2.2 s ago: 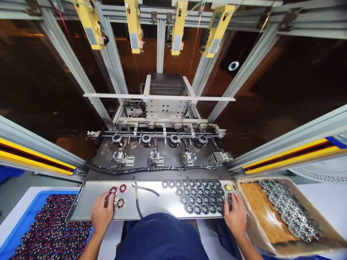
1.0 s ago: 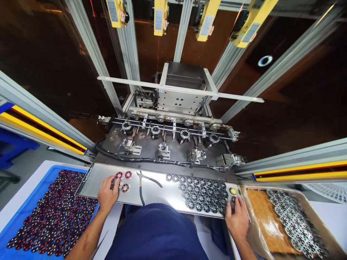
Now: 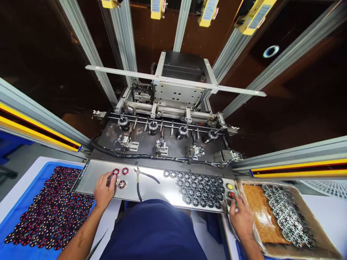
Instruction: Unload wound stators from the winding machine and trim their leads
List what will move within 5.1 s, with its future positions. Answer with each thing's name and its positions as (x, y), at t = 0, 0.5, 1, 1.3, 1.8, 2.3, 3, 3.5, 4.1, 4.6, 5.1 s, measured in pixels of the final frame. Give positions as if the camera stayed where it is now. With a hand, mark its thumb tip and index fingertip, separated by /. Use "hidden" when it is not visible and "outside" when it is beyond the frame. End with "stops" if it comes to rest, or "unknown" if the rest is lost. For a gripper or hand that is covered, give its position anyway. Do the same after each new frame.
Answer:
left hand: (115, 177)/(112, 173) (114, 179)/(110, 174) (96, 180)/(95, 174) (100, 155)/(100, 149) (126, 130)/(126, 122) (125, 132)/(125, 122) (129, 128)/(128, 118) (153, 135)/(156, 127) (153, 136)/(157, 126) (152, 138)/(158, 130) (154, 139)/(155, 133)
right hand: (232, 202)/(230, 195) (204, 157)/(203, 149) (123, 128)/(123, 127) (126, 123)/(128, 120) (126, 118)/(129, 118) (125, 120)/(128, 119) (155, 130)/(156, 132) unknown

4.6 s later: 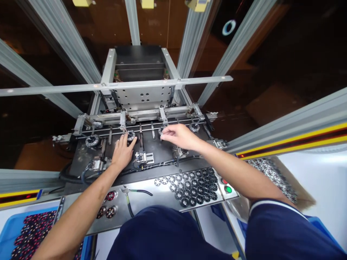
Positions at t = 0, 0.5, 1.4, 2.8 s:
left hand: (132, 149)/(136, 138) (132, 151)/(132, 144) (161, 147)/(167, 133) (190, 141)/(197, 129)
right hand: (161, 138)/(161, 136) (169, 129)/(172, 130) unknown

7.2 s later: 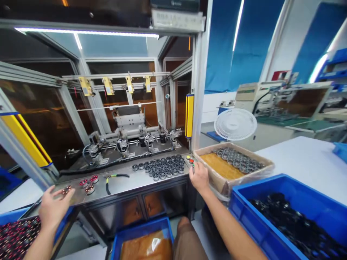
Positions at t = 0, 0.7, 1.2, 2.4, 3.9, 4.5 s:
copper-wound stator: (67, 191) (117, 227) (117, 244) (124, 239) (130, 245) (131, 243)
left hand: (80, 189)/(63, 184) (123, 228)/(102, 209) (124, 244)/(104, 214) (130, 241)/(115, 207) (136, 246)/(128, 225) (136, 246)/(130, 226)
right hand: (192, 167)/(193, 164) (124, 228)/(132, 224) (141, 239)/(145, 239) (136, 244)/(144, 250) (137, 227)/(141, 230) (138, 224)/(141, 226)

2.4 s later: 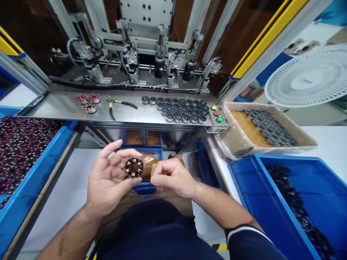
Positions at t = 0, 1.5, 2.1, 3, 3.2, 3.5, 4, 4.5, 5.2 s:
copper-wound stator: (134, 168) (140, 174) (141, 173) (138, 171) (138, 172) (139, 172) (136, 170) (137, 175) (137, 175)
left hand: (141, 175)/(123, 141) (147, 178)/(140, 163) (147, 179)/(142, 164) (146, 176)/(139, 159) (146, 176)/(139, 159) (148, 177)/(142, 160) (146, 175)/(139, 158) (146, 180)/(141, 161) (146, 179)/(140, 160)
right hand: (148, 182)/(155, 184) (152, 168)/(156, 170) (153, 166)/(157, 168) (150, 162)/(155, 167) (153, 163)/(158, 170) (154, 161)/(158, 167) (154, 171)/(159, 176) (157, 173)/(159, 176) (153, 185)/(152, 186)

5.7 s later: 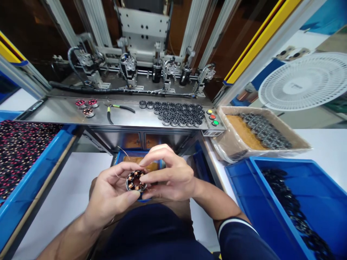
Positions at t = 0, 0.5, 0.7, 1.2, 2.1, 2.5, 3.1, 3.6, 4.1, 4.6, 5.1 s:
copper-wound stator: (136, 181) (139, 176) (137, 173) (137, 171) (140, 171) (143, 177) (144, 177) (143, 175) (142, 181) (143, 175) (142, 174)
left hand: (141, 189)/(142, 167) (146, 186)/(140, 163) (145, 183)/(133, 163) (143, 186)/(142, 157) (126, 183)/(129, 183) (141, 183)/(147, 172) (146, 185)/(134, 168) (145, 183)/(132, 163) (143, 201)/(129, 162) (140, 180)/(148, 169) (143, 186)/(143, 169)
right hand: (144, 199)/(143, 183) (151, 188)/(147, 187) (152, 182)/(149, 177) (150, 171)/(146, 174) (150, 166)/(151, 173) (153, 179)/(152, 181) (152, 164)/(154, 176) (152, 163)/(153, 174) (152, 175)/(152, 180) (154, 193)/(171, 161) (154, 178)/(151, 179)

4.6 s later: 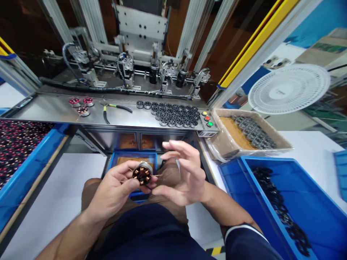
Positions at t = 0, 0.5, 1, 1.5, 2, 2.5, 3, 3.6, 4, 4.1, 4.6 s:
copper-wound stator: (143, 174) (142, 173) (140, 181) (139, 180) (138, 181) (141, 171) (136, 164) (143, 172) (146, 175) (144, 174) (140, 175)
left hand: (141, 180)/(147, 169) (143, 185)/(143, 168) (138, 170)/(152, 182) (135, 164)/(149, 181) (124, 163)/(144, 166) (144, 183)/(136, 157) (138, 175)/(132, 159) (143, 185)/(138, 160) (143, 184)/(144, 162) (143, 182)/(143, 161) (142, 184)/(142, 164)
right hand: (154, 192)/(173, 159) (154, 177)/(152, 178) (151, 176)/(148, 179) (150, 173)/(150, 179) (149, 171)/(150, 175) (153, 162)/(153, 169) (143, 173)/(146, 181) (152, 177)/(138, 175) (147, 183)/(150, 166) (147, 188)/(149, 168) (152, 181)/(155, 183)

